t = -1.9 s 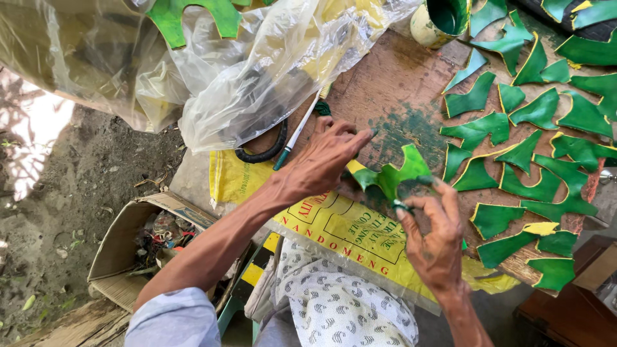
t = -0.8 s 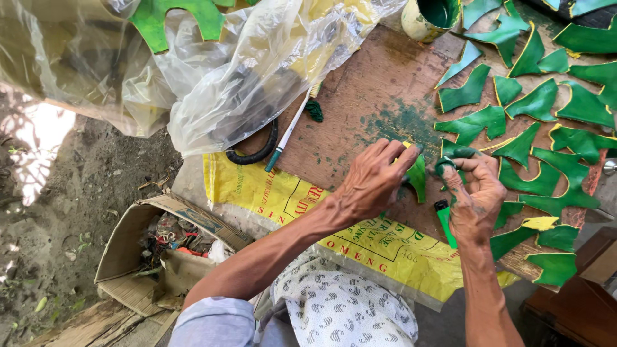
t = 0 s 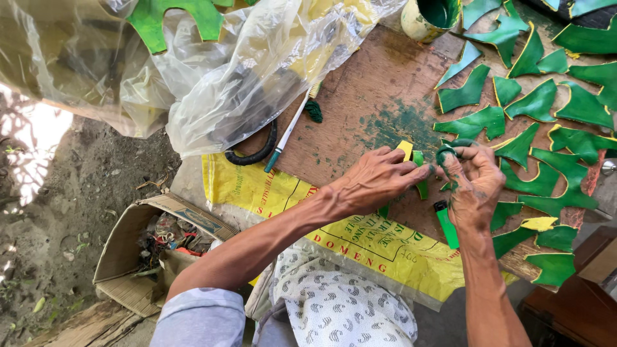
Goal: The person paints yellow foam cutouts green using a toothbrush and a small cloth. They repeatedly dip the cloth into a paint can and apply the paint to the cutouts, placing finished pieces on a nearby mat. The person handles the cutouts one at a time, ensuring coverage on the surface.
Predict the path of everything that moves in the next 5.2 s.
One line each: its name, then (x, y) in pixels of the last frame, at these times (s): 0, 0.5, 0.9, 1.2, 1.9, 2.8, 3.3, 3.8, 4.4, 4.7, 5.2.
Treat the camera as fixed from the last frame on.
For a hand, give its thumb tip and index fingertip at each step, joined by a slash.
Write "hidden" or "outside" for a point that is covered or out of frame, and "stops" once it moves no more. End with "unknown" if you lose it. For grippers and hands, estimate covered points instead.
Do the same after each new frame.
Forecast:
large branched green foam cutout: (415, 169) (417, 166) (383, 171) (364, 161) (373, 167) (372, 179) (362, 179) stops
small green-stained cloth: (445, 154) (442, 161) (427, 170) (407, 144) (405, 130) (395, 180) (376, 165) (392, 140) (404, 143) (406, 134) (379, 173)
left hand: (401, 186)/(429, 166) (412, 181)/(434, 166) (364, 161)/(373, 145) (339, 152)/(347, 126) (353, 184)/(365, 158) (362, 178)/(353, 162) (360, 190)/(362, 151) (359, 191)/(362, 152) (361, 191)/(364, 155) (360, 191)/(360, 156) (356, 194)/(361, 153)
right hand: (446, 157)/(450, 154) (441, 164)/(446, 160) (428, 172)/(430, 167) (409, 145)/(412, 135) (404, 131)/(409, 126) (395, 181)/(400, 174) (376, 168)/(383, 160) (388, 141)/(398, 141) (389, 144)/(399, 144) (396, 139)/(407, 137) (382, 175)/(390, 164)

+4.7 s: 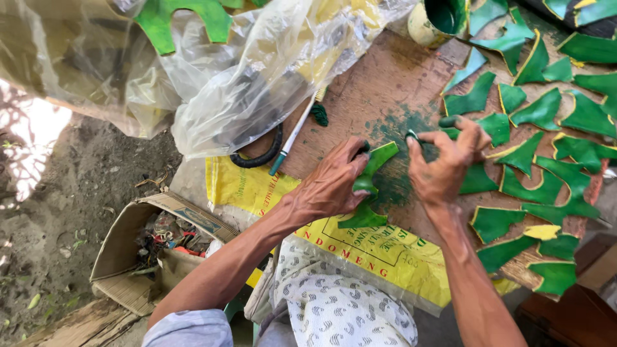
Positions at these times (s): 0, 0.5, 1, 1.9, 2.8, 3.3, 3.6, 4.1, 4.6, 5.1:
large branched green foam cutout: (367, 183) (366, 183) (364, 185) (372, 184) (381, 114) outside outside outside outside outside
small green-stained cloth: (413, 138) (385, 177) (396, 179) (425, 226) (459, 178) (419, 153) (417, 158) (410, 155) (406, 155) (403, 147)
left hand: (365, 194)/(366, 159) (362, 197)/(368, 156) (354, 198)/(366, 159) (356, 196)/(372, 167) (349, 115)/(346, 102) outside outside outside outside (299, 78)/(301, 71)
right hand: (402, 142)/(413, 141) (387, 178)/(396, 168) (394, 185)/(401, 176) (435, 234)/(432, 220) (462, 181)/(473, 174) (419, 157)/(431, 146) (421, 162)/(429, 154) (413, 155)/(419, 149) (406, 158)/(419, 146) (402, 150)/(411, 142)

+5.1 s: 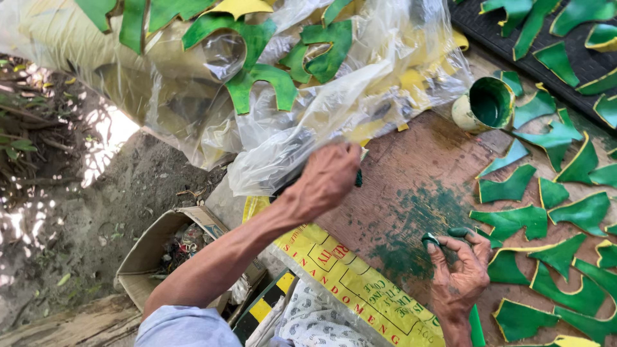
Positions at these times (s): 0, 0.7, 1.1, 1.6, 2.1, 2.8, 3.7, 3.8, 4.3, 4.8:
small green-stained cloth: (430, 240) (431, 247) (440, 251) (459, 257) (421, 235) (419, 227) (397, 238) (400, 240) (394, 235) (406, 225)
triangular foam cutout: hidden (392, 116) (388, 142) (402, 217) (398, 219) (394, 223) (400, 225) stops
small yellow foam cutout: hidden hidden hidden (377, 182) (369, 192) (356, 206) (351, 207) stops
clear plastic bag of yellow cutouts: (352, 106) (338, 91) (325, 143) stops
left hand: (345, 158)/(348, 151) (367, 123)/(369, 121) (385, 133)/(396, 127) (369, 264)/(373, 259) (386, 181)/(382, 182) (346, 223)/(347, 221) (370, 256)/(367, 253) (370, 257)/(367, 252) (370, 257)/(360, 253) (370, 257)/(362, 250)
right hand: (428, 242)/(438, 238) (428, 250)/(439, 246) (437, 254)/(449, 250) (456, 259)/(468, 254) (426, 240)/(427, 234) (419, 230)/(422, 227) (400, 241)/(406, 235) (398, 242)/(403, 235) (390, 241)/(399, 236) (400, 231)/(412, 229)

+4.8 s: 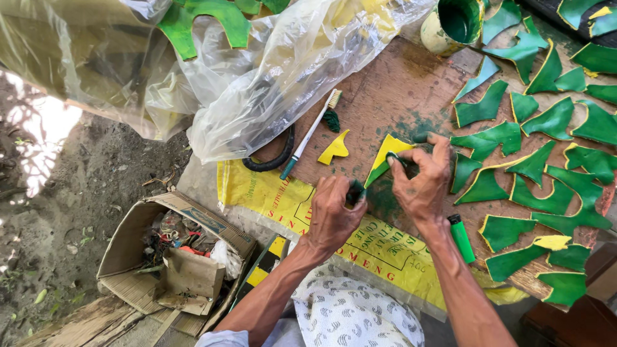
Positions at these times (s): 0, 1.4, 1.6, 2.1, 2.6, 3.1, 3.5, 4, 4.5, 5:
small green-stained cloth: (393, 158) (381, 180) (401, 139) (377, 174) (401, 128) (372, 186) (400, 144) (422, 134) (407, 154) (395, 160)
right hand: (389, 166)/(400, 160) (377, 180)/(388, 176) (396, 148)/(407, 145) (375, 173)/(386, 170) (395, 139)/(407, 137) (373, 185)/(381, 179) (392, 138)/(403, 136) (413, 139)/(425, 141) (404, 151)/(414, 148) (388, 166)/(400, 162)

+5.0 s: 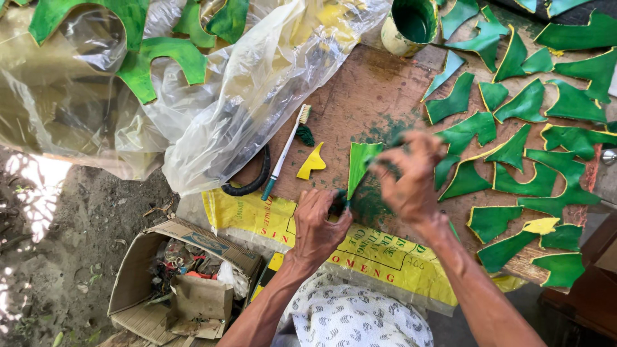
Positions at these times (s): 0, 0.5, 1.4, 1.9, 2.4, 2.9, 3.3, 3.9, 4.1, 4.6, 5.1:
small green-stained cloth: (374, 164) (382, 153) (414, 111) (406, 211) (399, 221) (411, 240) (539, 286) (531, 280) (536, 282) (528, 276) (525, 256)
triangular foam cutout: (361, 161) (364, 157) (368, 162) (367, 140) (373, 129) stops
small yellow foam cutout: (311, 162) (311, 162) (311, 162) (311, 162) (331, 178) (328, 167) (327, 158) stops
notched green foam cutout: (559, 268) (559, 268) (559, 268) (559, 268) (559, 268) (559, 268) (559, 268) (548, 277) (550, 274) (533, 269) (518, 245)
long green foam cutout: (502, 251) (502, 251) (502, 251) (502, 251) (502, 251) (502, 251) (502, 251) (502, 251) (502, 251) (468, 247) (488, 238)
short green foam cutout: (562, 237) (562, 237) (562, 237) (562, 237) (562, 237) (562, 237) (562, 237) (539, 244) (541, 242) (513, 230) (533, 212)
left hand: (347, 207)/(340, 196) (348, 206)/(335, 203) (349, 206)/(337, 205) (353, 187)/(346, 186) (353, 181)/(356, 179) (548, 207)/(589, 200) (503, 248)/(510, 246) (520, 234)/(541, 228) (518, 235)/(527, 228) (486, 223)/(493, 213) (519, 212)/(509, 203)
right hand: (368, 170)/(379, 165) (370, 166)/(382, 162) (406, 122)/(419, 117) (406, 214)/(409, 212) (397, 222)/(405, 220) (407, 241)/(415, 235) (539, 287)/(546, 288) (534, 282)/(535, 280) (537, 284)/(540, 282) (530, 280)/(534, 276) (529, 262)/(529, 255)

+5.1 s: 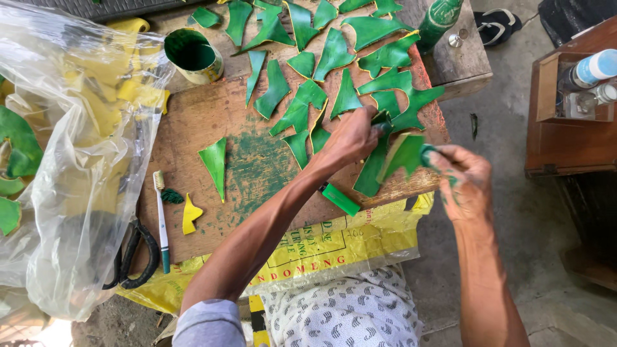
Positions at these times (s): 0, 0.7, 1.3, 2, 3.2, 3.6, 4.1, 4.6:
small green-stained cloth: (429, 155) (463, 141) (463, 144) (459, 143) (459, 143) (465, 147) (487, 146) (421, 108)
triangular foam cutout: (215, 162) (215, 162) (215, 162) (215, 162) (215, 162) (225, 167) (381, 150) (401, 171)
notched green foam cutout: (405, 155) (431, 120) (437, 92) (402, 113) hidden hidden hidden hidden
long green foam cutout: (372, 172) (395, 138) (385, 123) (327, 84) (298, 77) stops
small jagged yellow foam scrap: hidden (433, 87) (442, 71) (363, 37) (335, 59) stops
wide green foam cutout: hidden hidden hidden (363, 66) (327, 82) stops
large forked green foam cutout: (413, 104) (382, 84) (415, 111) (358, 91) stops
left hand: (383, 128)/(376, 125) (417, 105)/(426, 84) (404, 99)/(429, 70) (339, 54)/(349, 43) (194, 143)/(199, 130) (201, 156)/(203, 140) (366, 128)/(375, 110) (313, 45)/(302, 45)
right hand: (434, 158)/(434, 151) (469, 143)/(470, 141) (469, 146)/(468, 143) (464, 147)/(466, 142) (466, 145)/(465, 146) (471, 150)/(473, 146) (492, 147)/(492, 144) (435, 113)/(427, 105)

